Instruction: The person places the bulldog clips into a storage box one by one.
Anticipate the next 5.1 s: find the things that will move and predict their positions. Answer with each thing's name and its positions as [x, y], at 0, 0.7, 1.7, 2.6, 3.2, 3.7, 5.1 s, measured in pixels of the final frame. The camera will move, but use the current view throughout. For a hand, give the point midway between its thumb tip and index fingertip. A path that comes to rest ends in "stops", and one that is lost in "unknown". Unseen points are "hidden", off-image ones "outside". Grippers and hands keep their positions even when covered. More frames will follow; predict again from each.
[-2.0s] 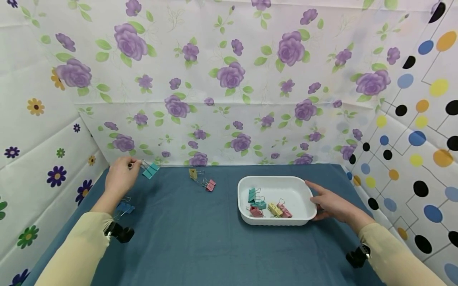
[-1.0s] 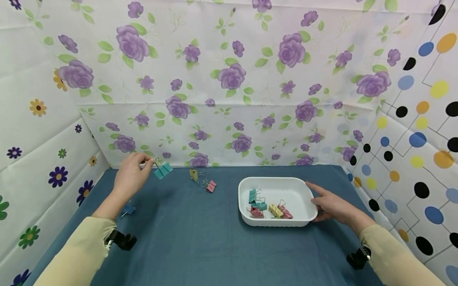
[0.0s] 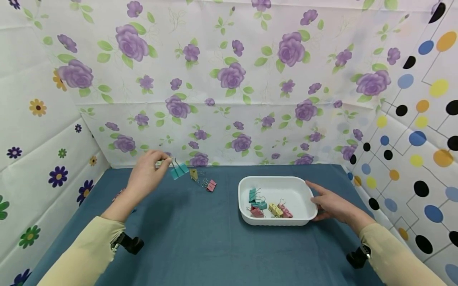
large teal binder clip: [180, 171] [190, 173] [204, 177] [223, 177] [232, 182] [241, 183] [262, 187]
left hand: [170, 160] [181, 162] [197, 166] [216, 166] [227, 170] [235, 172] [256, 175]

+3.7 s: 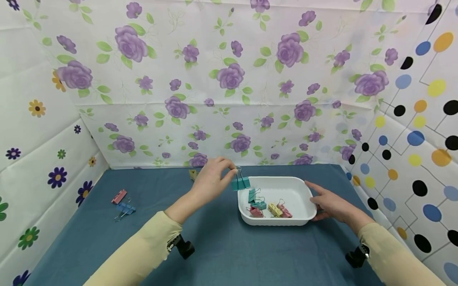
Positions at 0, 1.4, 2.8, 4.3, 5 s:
large teal binder clip: [240, 184] [261, 187] [271, 190] [272, 201] [272, 201]
left hand: [235, 172] [256, 175] [268, 178] [271, 177] [268, 174]

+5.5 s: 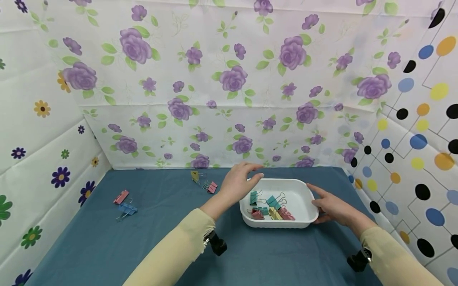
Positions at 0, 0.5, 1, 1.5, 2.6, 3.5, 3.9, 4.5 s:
left hand: [260, 170] [240, 164] [225, 165] [215, 166] [202, 168] [202, 177] stops

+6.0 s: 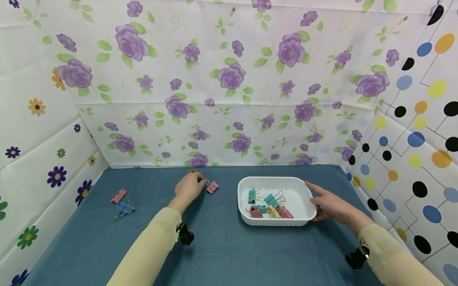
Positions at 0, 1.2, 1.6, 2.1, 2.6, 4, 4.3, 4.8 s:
pink binder clip: [212, 188] [211, 185] [211, 183] [211, 180] [211, 178] [208, 174] [210, 174] [213, 175]
left hand: [204, 180] [206, 179] [206, 178] [205, 175] [204, 173] [201, 169] [203, 169] [206, 170]

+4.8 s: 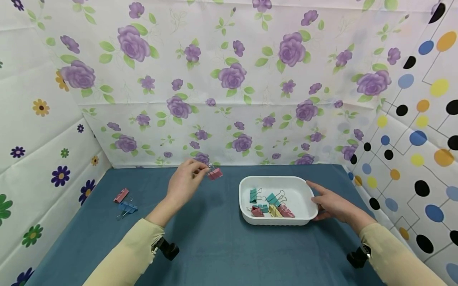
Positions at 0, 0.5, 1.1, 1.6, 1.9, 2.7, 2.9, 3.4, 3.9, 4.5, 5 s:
pink binder clip: [215, 174] [219, 174] [225, 176] [231, 177] [237, 178] [247, 181] [248, 182] [251, 185] [251, 189] [253, 192] [251, 194]
left hand: [207, 170] [211, 171] [218, 173] [224, 173] [229, 173] [240, 176] [241, 177] [244, 180] [245, 184] stops

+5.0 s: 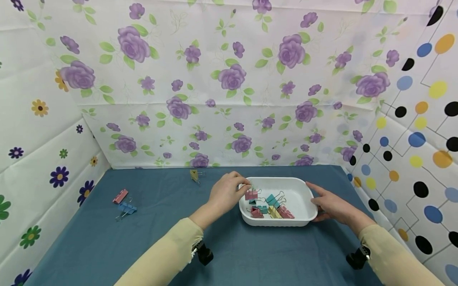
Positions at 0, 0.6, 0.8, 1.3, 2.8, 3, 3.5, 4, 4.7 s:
left hand: [248, 185] [247, 180] [245, 180] [242, 178] [225, 175] [222, 175] [215, 175] [207, 174] [198, 178]

